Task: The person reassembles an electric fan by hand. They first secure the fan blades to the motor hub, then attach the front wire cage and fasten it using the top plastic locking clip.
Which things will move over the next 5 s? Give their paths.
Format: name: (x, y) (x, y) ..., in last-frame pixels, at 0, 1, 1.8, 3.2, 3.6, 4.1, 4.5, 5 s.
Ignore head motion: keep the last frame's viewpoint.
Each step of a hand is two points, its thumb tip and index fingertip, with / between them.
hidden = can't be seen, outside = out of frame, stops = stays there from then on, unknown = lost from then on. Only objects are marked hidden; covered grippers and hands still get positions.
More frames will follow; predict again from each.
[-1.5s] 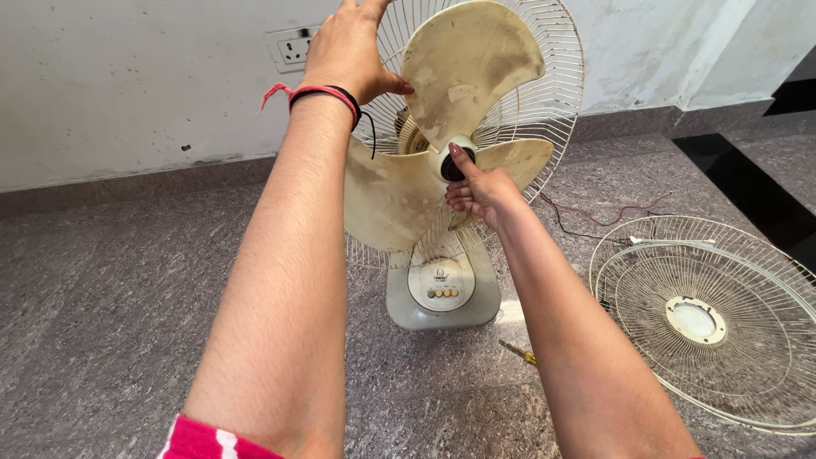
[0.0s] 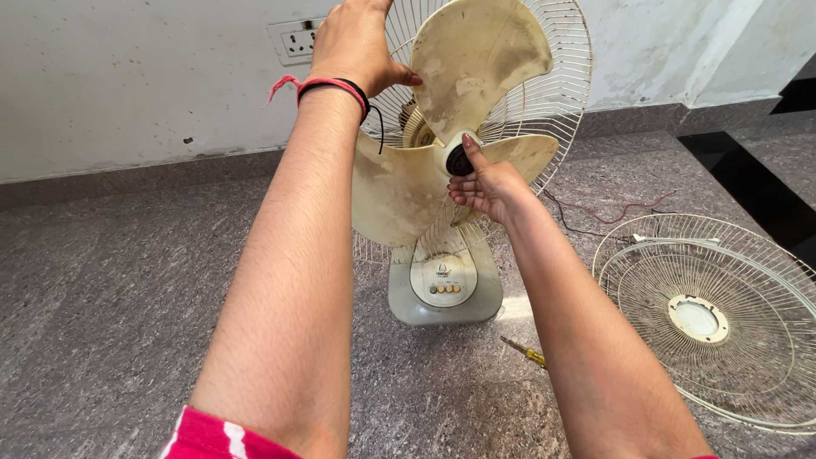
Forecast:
right hand: (468, 137)/(460, 179) (455, 143)/(464, 180) (469, 137)/(452, 177) (454, 148)/(461, 183) (458, 146)/(459, 184) (480, 133)/(450, 181) (473, 136)/(455, 171) (469, 137)/(455, 172)

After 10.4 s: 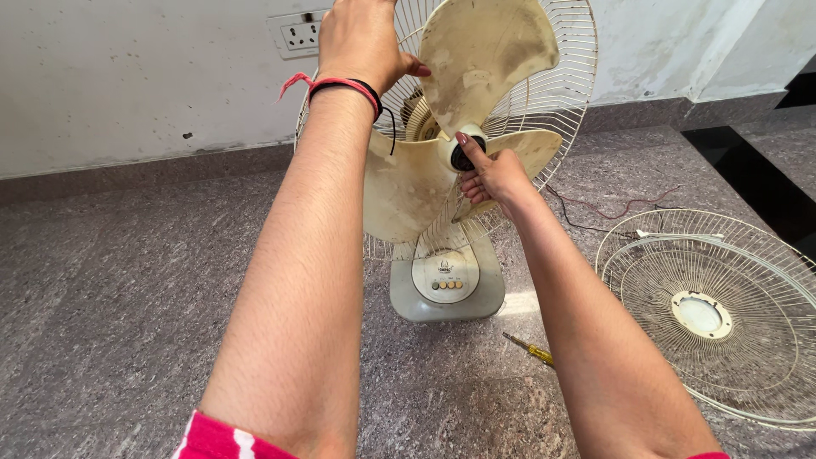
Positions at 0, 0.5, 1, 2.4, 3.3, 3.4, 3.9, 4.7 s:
right hand: (461, 137)/(467, 179) (455, 143)/(472, 178) (478, 128)/(454, 181) (462, 142)/(469, 180) (480, 131)/(456, 177) stops

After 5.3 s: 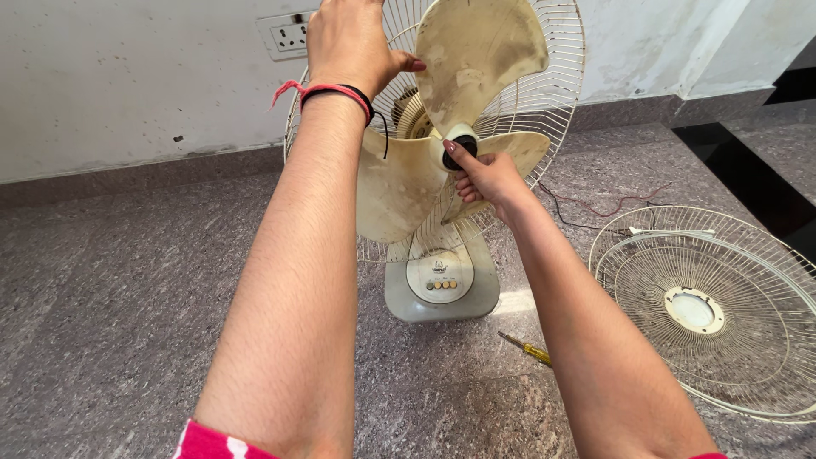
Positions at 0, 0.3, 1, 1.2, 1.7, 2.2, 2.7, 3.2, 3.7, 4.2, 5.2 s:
left hand: (417, 63)/outside (415, 65)/outside (413, 68)/outside (415, 70)/outside (418, 68)/outside (415, 69)/outside (412, 71)/outside (418, 63)/(379, 3) (420, 61)/(376, 18) (418, 60)/(374, 26) (419, 55)/(372, 17)
right hand: (449, 146)/(460, 178) (447, 149)/(463, 179) (444, 155)/(470, 183) (446, 151)/(465, 180) (469, 128)/(449, 177) (466, 132)/(454, 173) (464, 134)/(455, 177) (466, 131)/(447, 177) (469, 126)/(444, 175) (466, 129)/(453, 174) (480, 123)/(454, 174)

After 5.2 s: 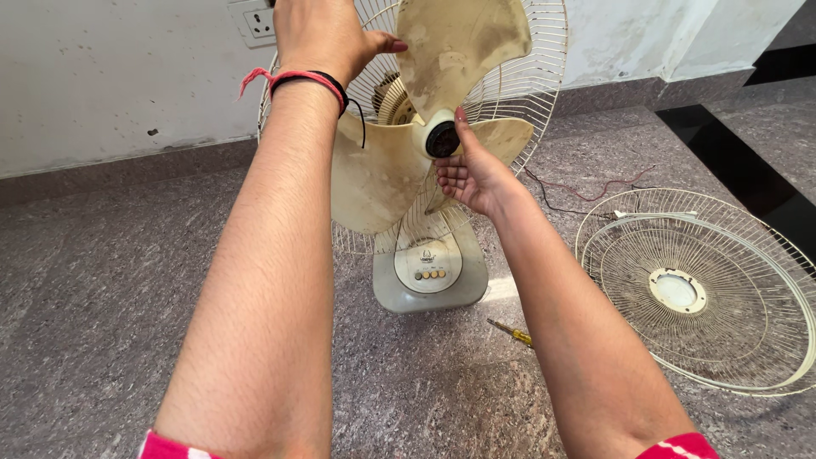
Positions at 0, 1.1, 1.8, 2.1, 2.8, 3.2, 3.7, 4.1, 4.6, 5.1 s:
right hand: (463, 111)/(439, 165) (446, 120)/(440, 165) (464, 114)/(436, 169) (453, 117)/(434, 170) (445, 122)/(440, 168) (442, 125)/(441, 168) (438, 128)/(444, 170) (437, 129)/(445, 169) (451, 118)/(437, 170) (456, 113)/(431, 165)

